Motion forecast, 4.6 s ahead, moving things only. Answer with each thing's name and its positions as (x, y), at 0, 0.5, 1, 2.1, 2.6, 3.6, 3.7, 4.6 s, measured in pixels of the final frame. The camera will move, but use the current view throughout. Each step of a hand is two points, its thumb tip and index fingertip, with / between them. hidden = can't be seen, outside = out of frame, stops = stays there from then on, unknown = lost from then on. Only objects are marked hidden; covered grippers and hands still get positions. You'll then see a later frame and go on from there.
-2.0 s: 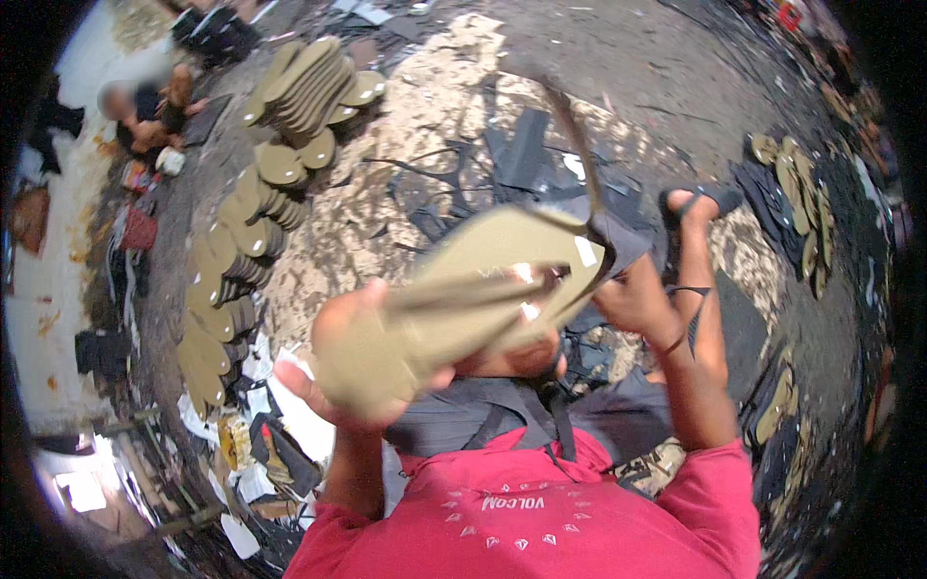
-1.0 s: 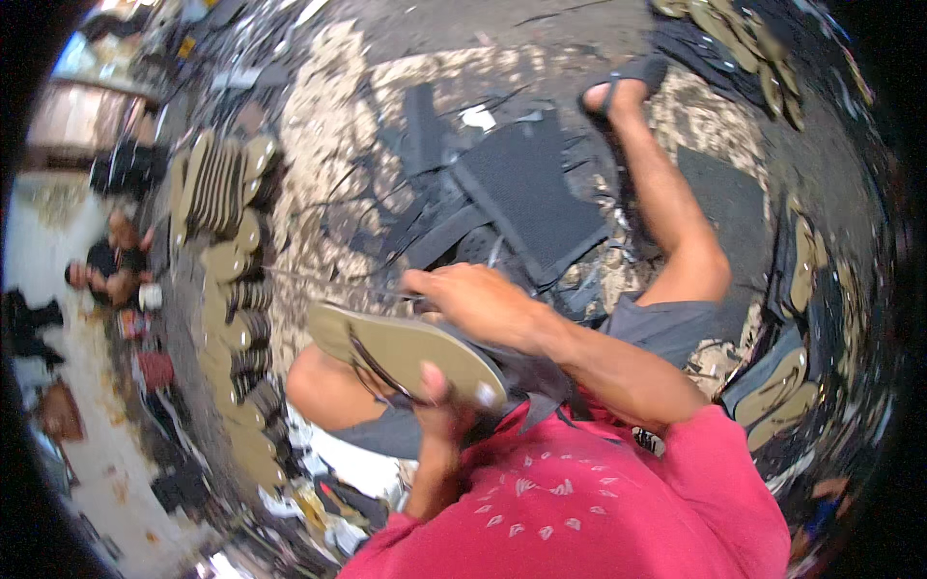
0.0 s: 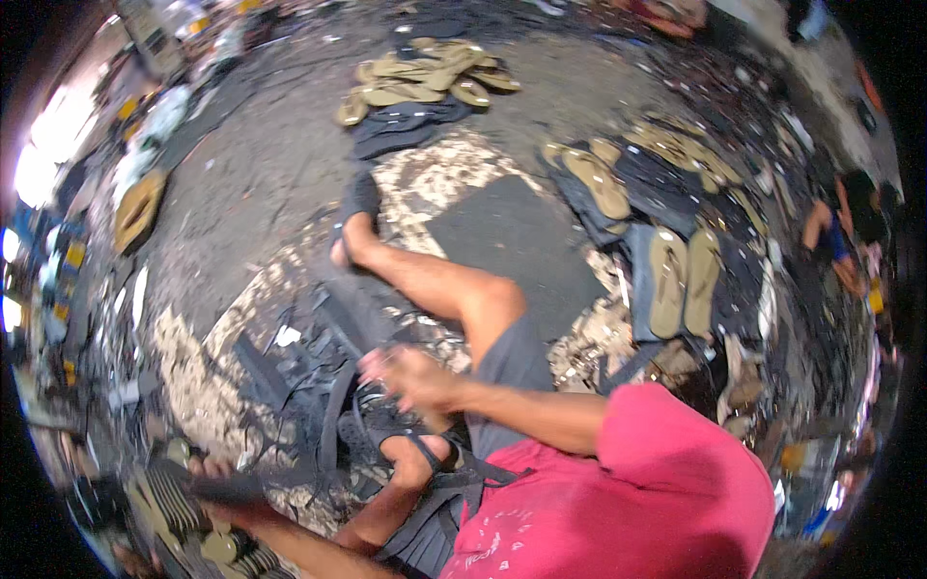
long curved knife with wooden handle: (406, 385) (387, 417) (366, 452) (313, 523) (230, 488) (347, 562) (338, 571) (286, 396)
black flip-flop with black strap: (232, 485) (254, 501) (273, 549) (295, 571) outside outside outside (252, 537)
wide dark rubber offcut: hidden hidden (308, 452) (319, 460) (341, 402) stops
left hand: (198, 461)/(192, 448) (274, 497)/(281, 485) (284, 530)/(286, 508) (323, 547)/(311, 539) (358, 561)/(339, 550) outside/(329, 554) outside/(330, 553) (340, 540)/(313, 492)
right hand: (368, 373)/(365, 373) (328, 474)/(312, 452) (375, 464)/(355, 453) (342, 511)/(323, 497) (238, 514)/(258, 516) (374, 526)/(347, 520) (360, 537)/(341, 530) (290, 448)/(298, 442)

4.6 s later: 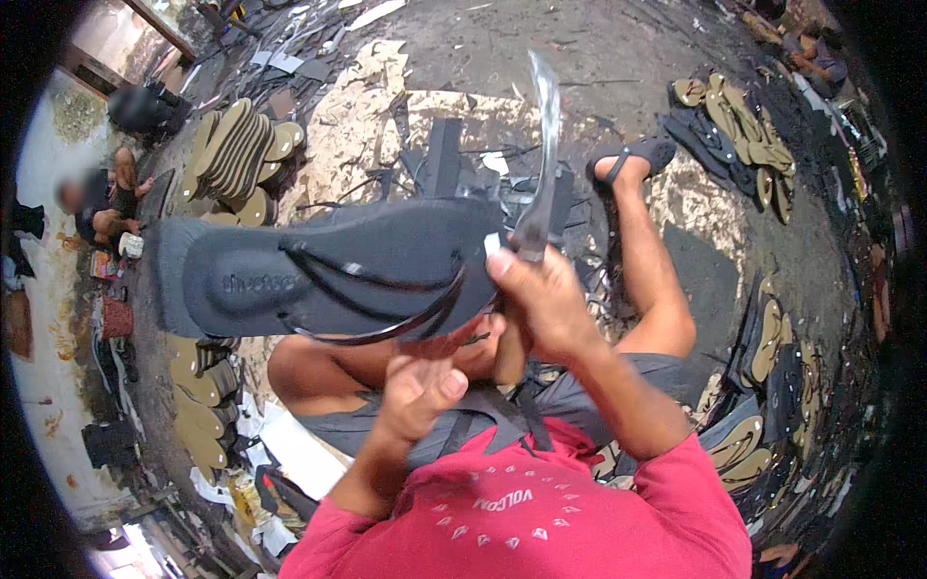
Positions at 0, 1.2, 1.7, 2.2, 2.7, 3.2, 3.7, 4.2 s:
long curved knife with wooden handle: (542, 210) (349, 344) (402, 242) (426, 363) (368, 389) (416, 350) (458, 315) (390, 345)
black flip-flop with black strap: (345, 272) (374, 368) (389, 365) (396, 416) (395, 429) (432, 395) (366, 321) (367, 350)
left hand: (448, 371)/(464, 302) (388, 403)/(411, 373) (367, 378)/(375, 344) (346, 350)/(373, 347) (393, 398)/(399, 371) (388, 380)/(437, 371) (377, 323)/(408, 309) (407, 371)/(417, 344)
right hand: (489, 247)/(487, 248) (400, 349)/(392, 332) (371, 304)/(389, 295) (458, 377)/(439, 352) (442, 374)/(422, 351) (464, 314)/(412, 292) (505, 355)/(500, 322) (444, 354)/(431, 331)

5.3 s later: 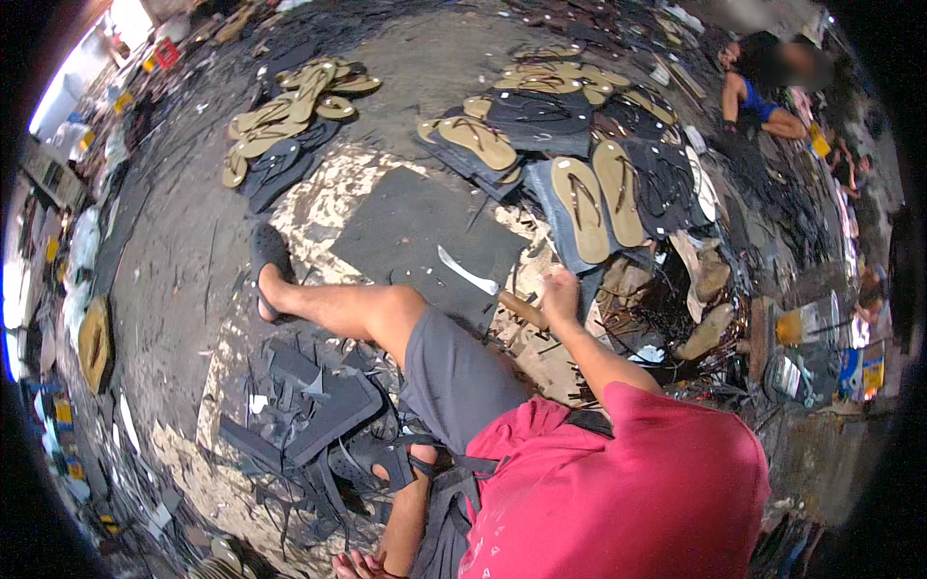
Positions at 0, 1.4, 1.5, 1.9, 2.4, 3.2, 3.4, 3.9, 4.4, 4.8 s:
long rubber sheet with a row of flip-flops: (645, 195) (522, 150) (517, 149) (403, 75) (228, 439) (269, 438) (244, 428) (214, 395) (184, 385) (152, 347)
white flip-flop: (701, 184) (565, 79) (562, 79) (416, 161) (163, 410) (222, 420) hidden hidden hidden hidden
left hand: (334, 565)/(336, 550) (330, 553)/(330, 537) (329, 553)/(329, 536) (317, 567)/(312, 544) (329, 521)/(277, 533) (296, 476)/(292, 479) (244, 454)/(259, 465) (209, 425)/(222, 432) (174, 411)/(188, 431) (225, 365)/(205, 357)
right hand: (536, 277)/(547, 269) (529, 227)/(524, 222) (526, 220)/(520, 217) (361, 69)/(357, 76) (294, 371)/(287, 362) (268, 385)/(299, 390) (268, 414)/(264, 388) (185, 349)/(195, 324) (207, 370)/(225, 345) (182, 325)/(207, 298)

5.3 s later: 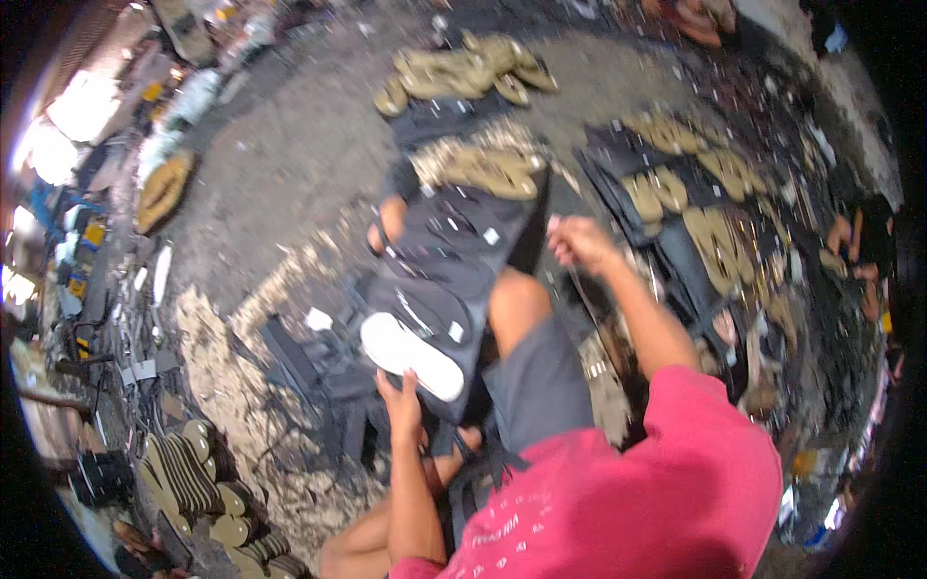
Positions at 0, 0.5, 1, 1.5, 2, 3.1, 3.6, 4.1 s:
long curved knife with wooden handle: (597, 321) (599, 319) (478, 420) (458, 387) (436, 349) hidden (328, 372) (423, 495)
long rubber sheet with a row of flip-flops: (452, 261) (439, 276) (433, 285) (429, 280) (453, 259) (437, 283) (436, 265) (436, 265)
white flip-flop: (413, 356) (393, 350) (387, 347) (392, 355) (413, 356) (384, 371) (349, 450) (399, 546)
black flip-flop with silver strap: (432, 304) (418, 306) (413, 309) (412, 313) (430, 307) (407, 322) (402, 315) (402, 315)
narrow dark rubber strip: hidden hidden (373, 369) (383, 387) (330, 453) stops
left hand: (409, 365)/(378, 363) (414, 395)/(440, 402) (416, 403)/(438, 418) (410, 429)/(434, 447) (422, 373)/(411, 375) (393, 380)/(409, 368) (389, 477)/(395, 466) (329, 548)/(355, 528)
right hand: (552, 225)/(551, 236) (603, 332)/(613, 323) (507, 446)/(502, 421) (382, 368)/(371, 348) (462, 382)/(450, 378) (404, 352)/(401, 338) (329, 384)/(336, 402) (468, 490)/(443, 475)

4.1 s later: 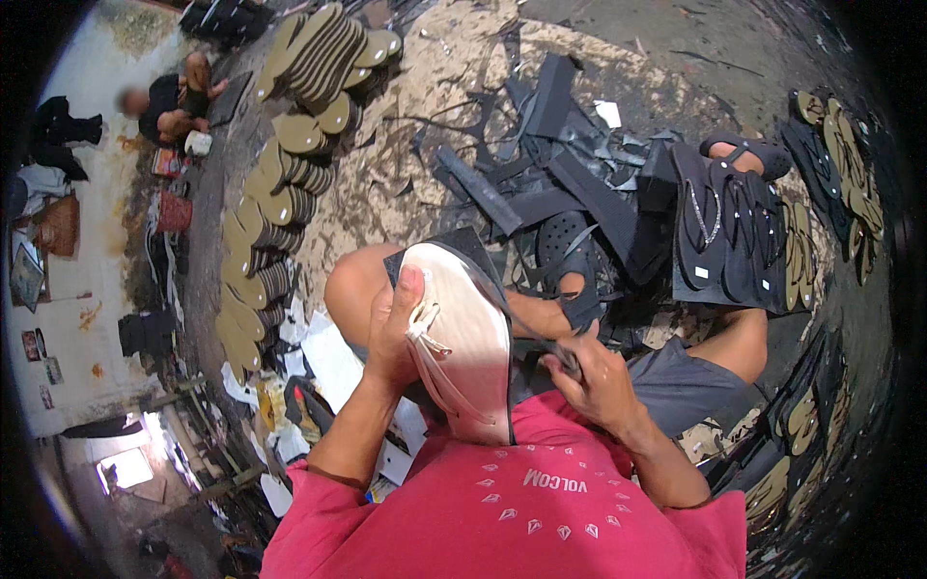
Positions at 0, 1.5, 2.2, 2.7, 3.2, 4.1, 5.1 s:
long curved knife with wooden handle: (529, 333) (591, 316) (476, 288) (424, 128) (543, 295) (432, 351) (492, 277)
white flip-flop: (458, 345) (442, 241) (450, 293) (464, 316) (480, 345) (509, 402) (447, 272)
left hand: (404, 267)/(443, 276) (437, 272)/(457, 239) (447, 335)/(470, 326) (448, 362)/(463, 336) (439, 272)/(464, 273) (509, 380)/(518, 366) (466, 290)/(473, 273)
right hand: (550, 374)/(559, 341) (571, 337)/(585, 310) (539, 328)/(521, 293) (420, 163)/(423, 152) (528, 324)/(535, 284) (548, 341)/(510, 314) (535, 322)/(532, 290)

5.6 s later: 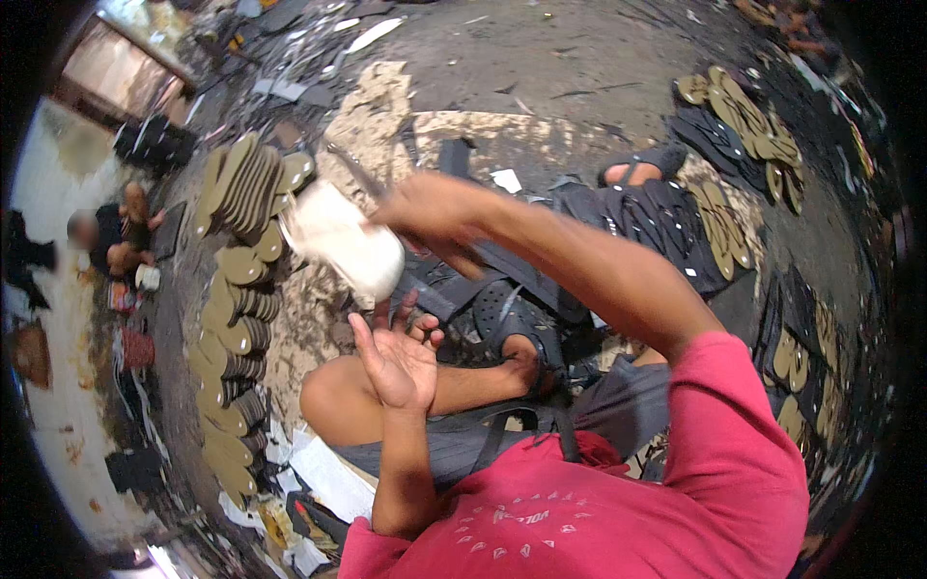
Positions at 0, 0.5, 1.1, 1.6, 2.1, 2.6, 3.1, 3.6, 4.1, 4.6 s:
long curved knife with wooden handle: (380, 195) (708, 292) (586, 354) (564, 343) (511, 235) (470, 366) (428, 299) (584, 260) (480, 333) (445, 321)
long rubber sheet with a row of flip-flops: (659, 224) (657, 239) (638, 270) (626, 261) (634, 261) stops
white flip-flop: (342, 239) (412, 49) stops
black flip-flop with silver strap: (597, 214) (593, 252) (573, 283) (571, 265) (525, 296) (399, 411) (421, 431) (409, 350) (400, 341) (410, 361)
left hand: (361, 314)/(399, 287) (596, 237)/(583, 245) (558, 262)/(556, 260) (544, 268)/(539, 265) (476, 342)/(474, 326) (407, 362)/(430, 365) (443, 399)/(462, 373) (493, 369)/(504, 324) (410, 336)/(428, 319) (438, 389)/(450, 362)
right hand: (360, 222)/(389, 225) (678, 314)/(687, 296) (586, 364)/(600, 358) (562, 312)/(559, 286) (500, 250)/(491, 259) (508, 393)/(505, 361) (452, 367)/(456, 353) (531, 316)/(535, 296) (520, 373)/(515, 346) (457, 373)/(460, 351)

